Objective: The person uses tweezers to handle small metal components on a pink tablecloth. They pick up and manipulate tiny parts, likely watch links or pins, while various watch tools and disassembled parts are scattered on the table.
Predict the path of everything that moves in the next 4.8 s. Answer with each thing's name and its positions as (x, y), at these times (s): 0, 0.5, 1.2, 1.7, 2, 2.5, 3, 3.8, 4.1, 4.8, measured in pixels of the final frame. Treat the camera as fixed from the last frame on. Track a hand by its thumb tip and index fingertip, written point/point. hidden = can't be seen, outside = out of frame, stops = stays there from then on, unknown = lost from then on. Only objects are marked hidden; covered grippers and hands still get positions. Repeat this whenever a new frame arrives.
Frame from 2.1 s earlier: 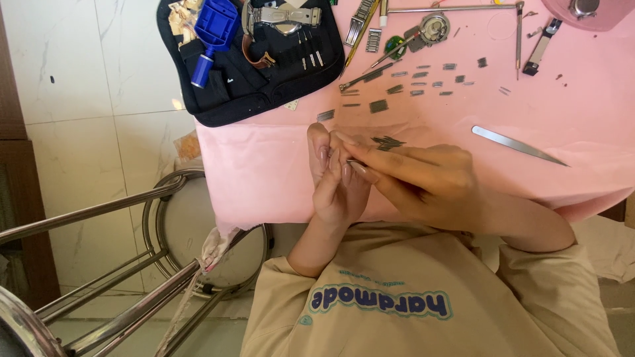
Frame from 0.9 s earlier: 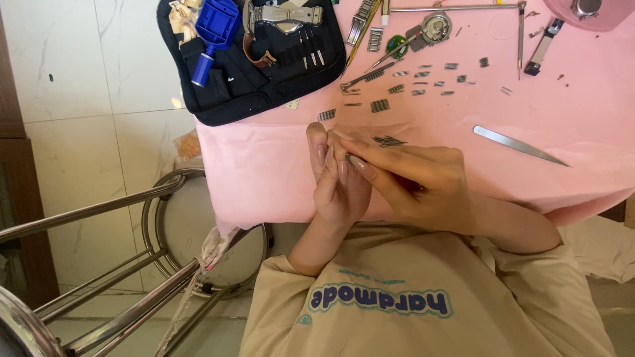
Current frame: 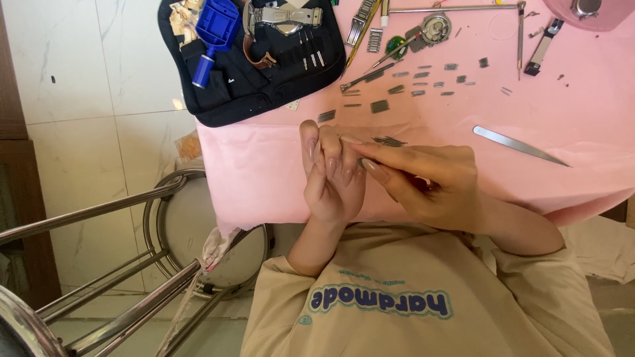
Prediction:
red-handled watch case knife: (415, 180) (421, 176) (565, 126) (578, 126) (576, 134) stops
steel tweezers: (519, 146) (519, 146) (519, 146) (519, 146) (518, 145) (537, 124) (502, 105) (486, 107) (483, 108) (511, 131)
left hand: (323, 152)/(317, 156) (313, 157)/(312, 144) (274, 170)/(260, 175) (256, 156)/(212, 139) (263, 154)/(222, 130) (270, 154)/(224, 131) (266, 151)/(225, 126) (270, 155)/(230, 131) stops
right hand: (374, 164)/(362, 146) (383, 163)/(371, 142) (544, 116)/(547, 92) (523, 143)/(547, 121) (525, 149)/(529, 133) (539, 121)/(532, 112) (502, 110)/(502, 106) (484, 111)/(481, 109) (481, 112)/(479, 110) (494, 125)/(510, 131)

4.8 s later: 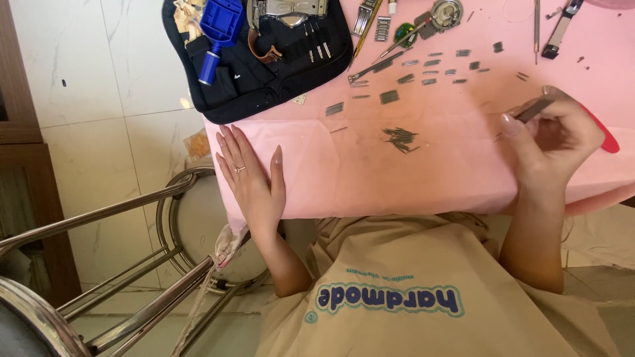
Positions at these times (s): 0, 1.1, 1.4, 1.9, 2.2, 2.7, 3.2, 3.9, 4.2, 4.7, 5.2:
steel tweezers: (523, 117) (511, 114) (513, 123) (499, 117) (499, 116) (499, 131) (466, 143) (464, 142) (495, 127) (453, 108) (436, 93)
tiny metal pin: hidden hidden hidden hidden hidden hidden hidden (415, 133) (427, 125) (406, 116) (394, 104)
left hand: (276, 151)/(233, 128) (282, 175)/(273, 171) (235, 168)/(240, 185) (288, 150)/(259, 132) (298, 149)/(250, 127) (299, 148)/(253, 124) (302, 146)/(258, 121) stops
right hand: (504, 112)/(522, 117) (486, 103)/(497, 107) (486, 110)/(497, 112) (478, 107)/(491, 106) (477, 107)/(491, 106) (476, 122)/(489, 125) (450, 137)/(459, 138) (450, 137)/(458, 139) (470, 130)/(486, 123) (436, 113)/(443, 106) (418, 104)/(429, 97)

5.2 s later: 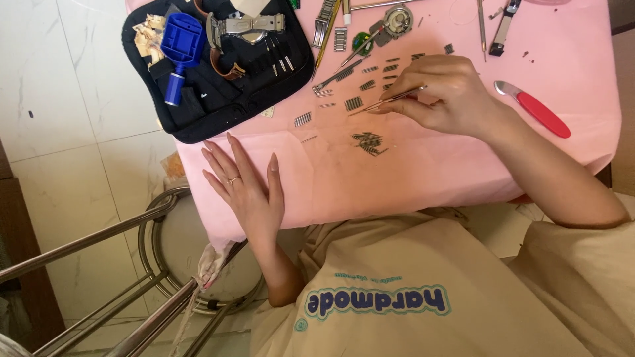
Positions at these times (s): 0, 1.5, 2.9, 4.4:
right hand: (377, 110)/(387, 103) (376, 103)/(384, 96) (369, 108)/(381, 100) (362, 111)/(372, 102)

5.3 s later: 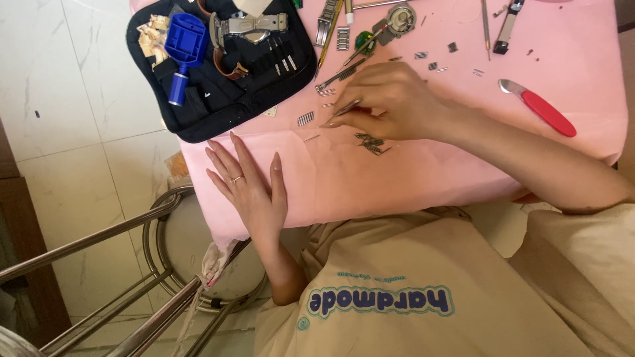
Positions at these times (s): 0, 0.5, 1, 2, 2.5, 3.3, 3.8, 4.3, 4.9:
steel tweezers: (342, 111) (323, 125) (321, 125) (322, 125) (323, 125) (324, 124) (330, 120) (335, 124) (396, 106)
tiny metal pin: (322, 126) (310, 139) (309, 140) (310, 140) (310, 140) (311, 140) (311, 138) (314, 138) (316, 137)
right hand: (329, 123)/(336, 115) (310, 134)/(313, 128) (309, 135)/(312, 130) (311, 136)/(315, 131) (311, 136)/(315, 131) (313, 134)/(317, 130) (315, 129)/(322, 126) (320, 131)/(324, 127) (374, 112)/(386, 113)

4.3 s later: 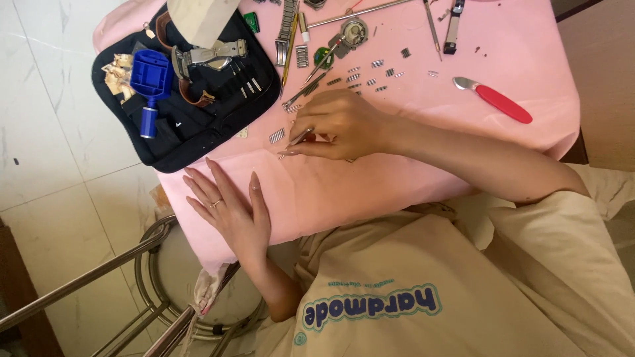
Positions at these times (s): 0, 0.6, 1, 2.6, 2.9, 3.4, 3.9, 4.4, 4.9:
steel tweezers: (300, 138) (354, 115) (361, 122) (358, 125) (374, 132) (398, 140) (400, 142) (398, 143) (397, 93)
tiny metal pin: hidden hidden hidden hidden hidden (360, 156) (360, 156) (354, 155) (362, 106)
left hand: (255, 178)/(210, 161) (257, 178)/(212, 161) (256, 178)/(211, 161) (262, 259)/(224, 222) (218, 238)/(193, 217) (222, 171)/(179, 154) (228, 169)/(186, 152) (228, 168)/(187, 152) (221, 172)/(187, 153)
right hand: (286, 147)/(290, 143) (335, 122)/(346, 122) (343, 124)/(362, 128) (343, 132)/(358, 125) (365, 138)/(380, 134) (378, 143)/(387, 142) (378, 146)/(386, 144) (386, 145)/(393, 147) (372, 103)/(383, 99)

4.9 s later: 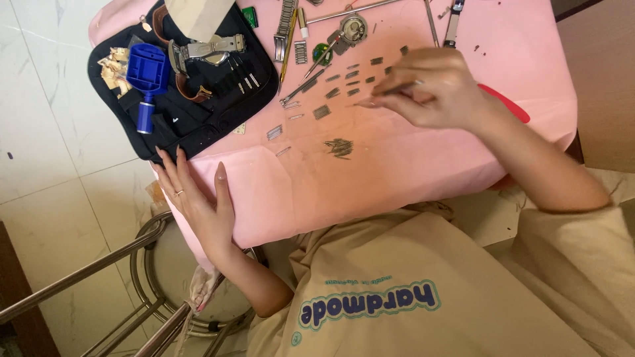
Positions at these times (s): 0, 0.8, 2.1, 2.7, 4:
steel tweezers: (393, 91) (364, 79) (383, 64) stops
tiny metal pin: (358, 104) (337, 96) (354, 83) stops
right hand: (368, 101)/(379, 97) (344, 92)/(350, 84) (359, 74)/(373, 75) stops

